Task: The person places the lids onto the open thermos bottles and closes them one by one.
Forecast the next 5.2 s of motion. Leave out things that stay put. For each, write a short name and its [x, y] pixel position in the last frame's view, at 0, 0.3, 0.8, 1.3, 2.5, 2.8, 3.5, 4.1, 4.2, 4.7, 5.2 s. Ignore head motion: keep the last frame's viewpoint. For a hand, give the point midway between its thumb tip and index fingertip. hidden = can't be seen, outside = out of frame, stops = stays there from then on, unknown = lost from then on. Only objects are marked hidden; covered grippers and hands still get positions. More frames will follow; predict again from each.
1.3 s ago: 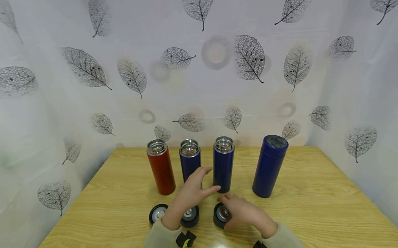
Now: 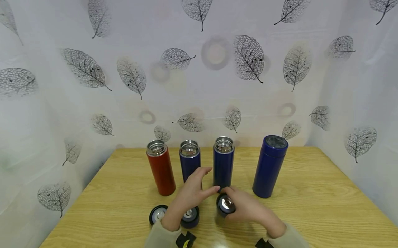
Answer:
blue thermos lid: [226, 206] [230, 199] [236, 193] [240, 188] [251, 171] [256, 167] [260, 166] [259, 163] [258, 162] [244, 159] [237, 163]
blue thermos bottle: [223, 166] [223, 166] [223, 166] [223, 166] [223, 170] [224, 173] [231, 189] [232, 193] stops
left hand: [216, 177] [216, 177] [215, 170] [217, 161] [220, 163] [223, 166] [231, 180] [235, 181] [235, 181] [236, 178] [235, 175]
right hand: [224, 206] [227, 199] [232, 193] [236, 188] [249, 170] [255, 166] [256, 164] [254, 161] [252, 160] [243, 159] [235, 164]

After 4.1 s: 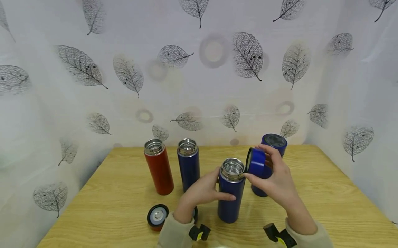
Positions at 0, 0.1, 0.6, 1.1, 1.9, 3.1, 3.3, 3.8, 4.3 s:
blue thermos lid: [257, 163] [256, 162] [243, 158] [235, 163] [234, 166] stops
left hand: [233, 180] [234, 180] [234, 178] [234, 175] [233, 174] stops
right hand: [252, 161] [251, 160] [242, 159] [234, 163] [229, 167] [232, 163] [236, 160] [235, 162] [237, 160]

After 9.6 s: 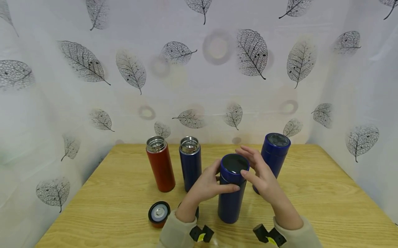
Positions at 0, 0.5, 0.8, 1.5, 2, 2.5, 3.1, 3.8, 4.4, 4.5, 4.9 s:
right hand: [241, 159] [236, 162] [239, 160] [237, 162] [239, 162] [237, 163] [238, 161] [233, 165] stops

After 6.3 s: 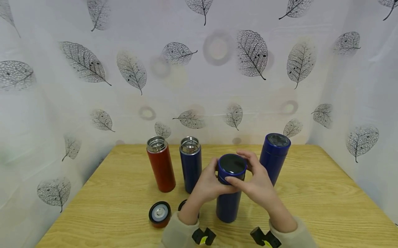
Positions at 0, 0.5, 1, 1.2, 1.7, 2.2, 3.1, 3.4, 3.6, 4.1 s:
blue thermos lid: [232, 167] [231, 167] [232, 167] [232, 164] [234, 152] [233, 145] stops
blue thermos bottle: [229, 194] [229, 194] [229, 193] [229, 189] [230, 176] [230, 169] stops
left hand: [234, 174] [233, 174] [224, 174] [223, 174] [222, 172] [221, 172] [223, 170] [218, 179] [210, 183] [185, 187]
right hand: [232, 165] [230, 165] [229, 169] [231, 166] [234, 155] [234, 148] [234, 157] [226, 167] [222, 174] [214, 183]

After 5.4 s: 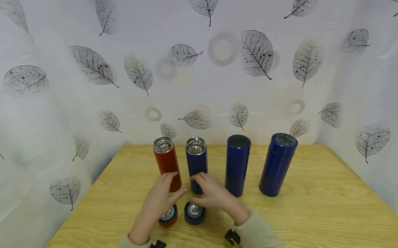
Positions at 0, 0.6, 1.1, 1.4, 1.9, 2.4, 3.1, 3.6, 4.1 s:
blue thermos lid: [195, 212] [195, 212] [193, 213] [195, 212] [205, 202] [212, 188] [225, 172] [236, 168] [242, 168]
blue thermos bottle: [198, 166] [198, 166] [198, 166] [198, 166] [198, 166] [197, 166] [201, 175] [212, 186] [217, 194]
left hand: [182, 182] [182, 181] [184, 178] [185, 175] [190, 160] [194, 159] [200, 166] [212, 178] [219, 185]
right hand: [189, 190] [187, 208] [188, 215] [190, 212] [200, 202] [209, 186] [223, 167] [233, 164] [238, 164]

